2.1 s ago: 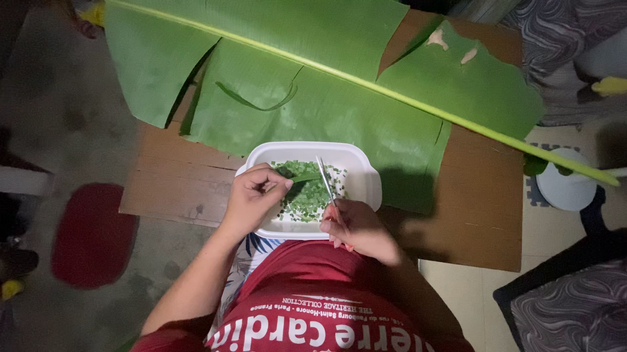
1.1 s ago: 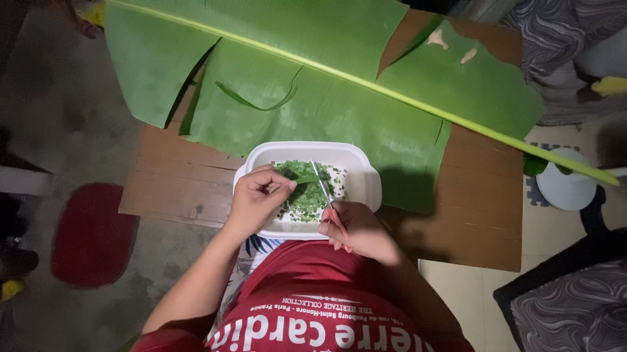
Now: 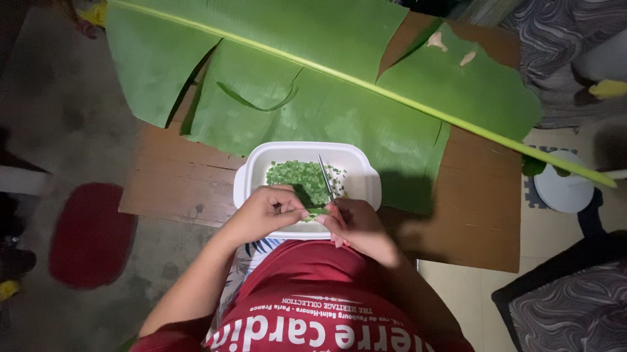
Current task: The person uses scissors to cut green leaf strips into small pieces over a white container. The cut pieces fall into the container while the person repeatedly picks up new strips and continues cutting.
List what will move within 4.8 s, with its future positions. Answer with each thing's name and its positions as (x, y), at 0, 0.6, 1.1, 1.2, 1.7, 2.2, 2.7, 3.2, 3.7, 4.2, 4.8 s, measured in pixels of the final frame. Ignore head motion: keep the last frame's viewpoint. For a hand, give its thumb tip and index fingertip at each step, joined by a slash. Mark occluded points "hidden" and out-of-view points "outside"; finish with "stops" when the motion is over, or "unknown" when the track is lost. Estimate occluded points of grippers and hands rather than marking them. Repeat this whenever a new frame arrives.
short green leaf strip: (315, 211) (312, 208) (309, 206) (309, 206) (303, 198) (296, 173) (299, 176) (303, 180) stops
left hand: (302, 217)/(303, 217) (299, 214)/(298, 215) (291, 210)/(287, 210) (290, 210)/(289, 211) (278, 202)/(283, 200) (274, 186)/(272, 186) (278, 191)/(279, 189) (284, 193)/(280, 193) stops
right hand: (321, 221)/(331, 227) (326, 216)/(326, 221) (326, 212)/(329, 218) (328, 211)/(331, 218) (327, 224)/(328, 219) (328, 226)/(322, 217) (327, 223)/(324, 216) (327, 222)/(326, 218) (326, 218)/(322, 214) (327, 220)/(325, 214) (322, 224)/(324, 219)

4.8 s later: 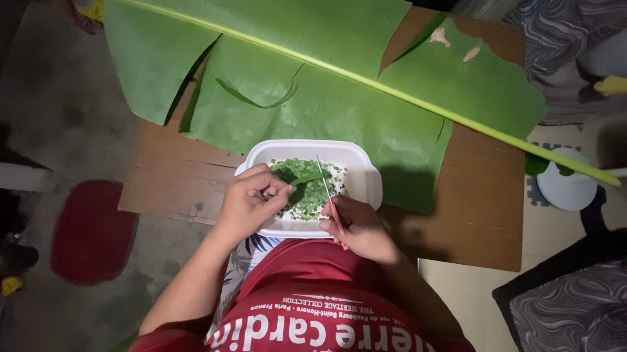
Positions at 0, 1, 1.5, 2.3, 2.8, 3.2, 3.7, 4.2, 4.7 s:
left hand: (287, 193)/(282, 193) (290, 193)/(287, 191) (291, 195)/(288, 193) (291, 194)/(288, 192) (293, 195)/(291, 192) (292, 192)/(291, 192) (294, 194)/(293, 192) stops

